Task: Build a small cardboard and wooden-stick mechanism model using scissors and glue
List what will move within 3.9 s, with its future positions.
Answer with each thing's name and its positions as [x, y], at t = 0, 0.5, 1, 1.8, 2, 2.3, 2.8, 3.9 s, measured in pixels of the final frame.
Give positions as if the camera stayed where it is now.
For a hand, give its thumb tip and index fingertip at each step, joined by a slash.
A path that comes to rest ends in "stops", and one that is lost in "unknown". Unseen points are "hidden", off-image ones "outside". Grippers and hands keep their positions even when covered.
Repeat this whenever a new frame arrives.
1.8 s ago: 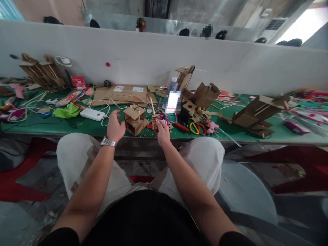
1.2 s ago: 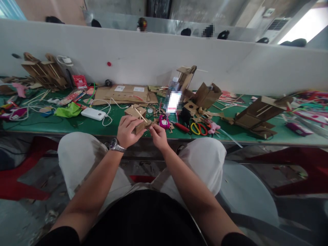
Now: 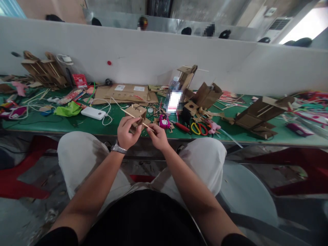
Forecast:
left hand: [140, 125]/[139, 119] [140, 128]/[137, 121] [141, 129]/[139, 123] [141, 128]/[139, 124] [141, 129]/[138, 124] [137, 130]/[136, 123] [135, 126]/[136, 124] [131, 122]/[131, 122]

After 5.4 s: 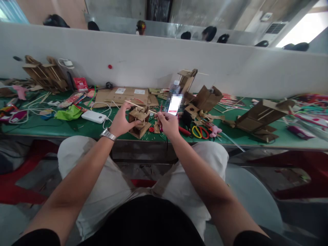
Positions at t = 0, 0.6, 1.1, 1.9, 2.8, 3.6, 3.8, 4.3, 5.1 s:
wooden stick with cardboard cam: [147, 109] [150, 104] [157, 104] [168, 105] [143, 108] [142, 112] stops
thin dark stick: hidden hidden [145, 106] [139, 106] [159, 100] [142, 95] hidden hidden hidden
left hand: [141, 122]/[133, 104] [142, 112]/[141, 109] [148, 109]/[144, 112] [142, 94]/[139, 96] [151, 98]/[147, 98] [141, 95]/[138, 94] [131, 92]/[130, 91] [143, 122]/[135, 109] [144, 121]/[139, 108]
right hand: [157, 111]/[155, 117] [160, 106]/[157, 110] [168, 105]/[164, 111] [184, 106]/[183, 115] [154, 109]/[151, 114] [154, 111]/[150, 117] [154, 111]/[150, 117] [153, 112]/[150, 117] [154, 111]/[151, 115]

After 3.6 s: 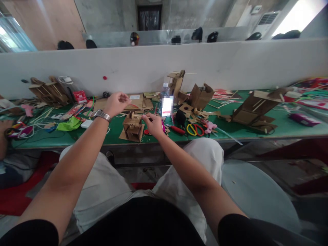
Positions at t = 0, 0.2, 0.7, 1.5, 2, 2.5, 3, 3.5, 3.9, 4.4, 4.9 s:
small cardboard box model: [133, 128] [133, 128] [133, 128] [133, 127] [134, 127] [134, 127] [133, 127] [134, 127] [136, 127] [131, 126] [117, 123]
wooden stick with cardboard cam: [132, 115] [132, 115] [132, 115] [132, 115] [132, 115] [131, 116] [131, 116] [133, 117] [136, 113] [152, 107] [159, 110]
left hand: [130, 100]/[127, 100] [120, 98]/[119, 98] [134, 125]/[125, 114] [136, 124]/[129, 112] [134, 125]/[130, 112] [132, 126]/[129, 113] [132, 127]/[119, 113] [131, 129]/[127, 125] [138, 133]/[127, 125] [129, 133]/[127, 124] [118, 126]/[112, 118]
right hand: [142, 114]/[142, 120] [143, 114]/[142, 120] [142, 115]/[142, 120] [143, 113]/[142, 117] [142, 114]/[142, 117] [142, 116]/[140, 120] [142, 116]/[141, 120] [143, 117]/[143, 122] [148, 114]/[147, 118] [161, 110]/[159, 108] [171, 111]/[169, 110]

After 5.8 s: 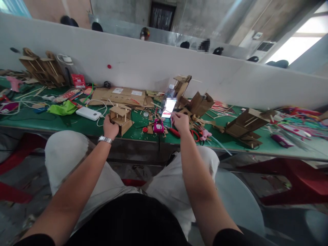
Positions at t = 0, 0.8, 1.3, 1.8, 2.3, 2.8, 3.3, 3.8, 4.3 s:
small cardboard box model: [120, 119] [128, 120] [130, 120] [131, 121] [130, 122] [130, 120] [132, 119] stops
wooden stick with cardboard cam: [161, 109] [149, 117] [146, 119] [148, 120] [148, 120] [148, 120] [148, 120] hidden hidden
red utility knife: [175, 133] [175, 133] [175, 133] [175, 133] [175, 133] [175, 130] [175, 114] [156, 119] [154, 121]
left hand: [118, 121]/[115, 114] [122, 127]/[120, 119] [122, 124]/[119, 117] [124, 125]/[123, 120] [120, 122]/[120, 119] [124, 121]/[119, 113] [133, 125]/[130, 123] [138, 131]/[137, 126] [138, 131]/[138, 126]
right hand: [172, 112]/[169, 114] [149, 123]/[146, 123] [153, 120]/[150, 117] [175, 124]/[177, 123] [187, 123]/[184, 120] [172, 130]/[173, 129] [178, 111]/[173, 112] [156, 118]/[154, 116] [154, 116]/[152, 120]

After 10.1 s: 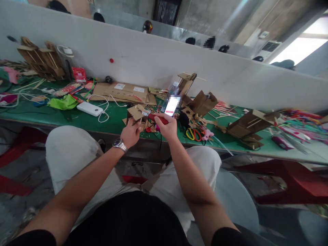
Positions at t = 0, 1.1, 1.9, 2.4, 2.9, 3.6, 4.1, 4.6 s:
red utility knife: [156, 118] [172, 117] [170, 125] [174, 129] stops
left hand: [139, 128]/[141, 121] [141, 122]/[139, 120] [139, 123]/[138, 122] [143, 133]/[145, 121] [140, 117]/[137, 101] [141, 118]/[140, 105] [137, 118]/[139, 106] [134, 119]/[137, 105]
right hand: [155, 117]/[154, 114] [170, 117]/[169, 115] [171, 126]/[175, 123] [158, 119]/[156, 119] [145, 120]/[147, 108] [150, 113]/[148, 110] [158, 112]/[157, 111] [154, 115]/[153, 116]

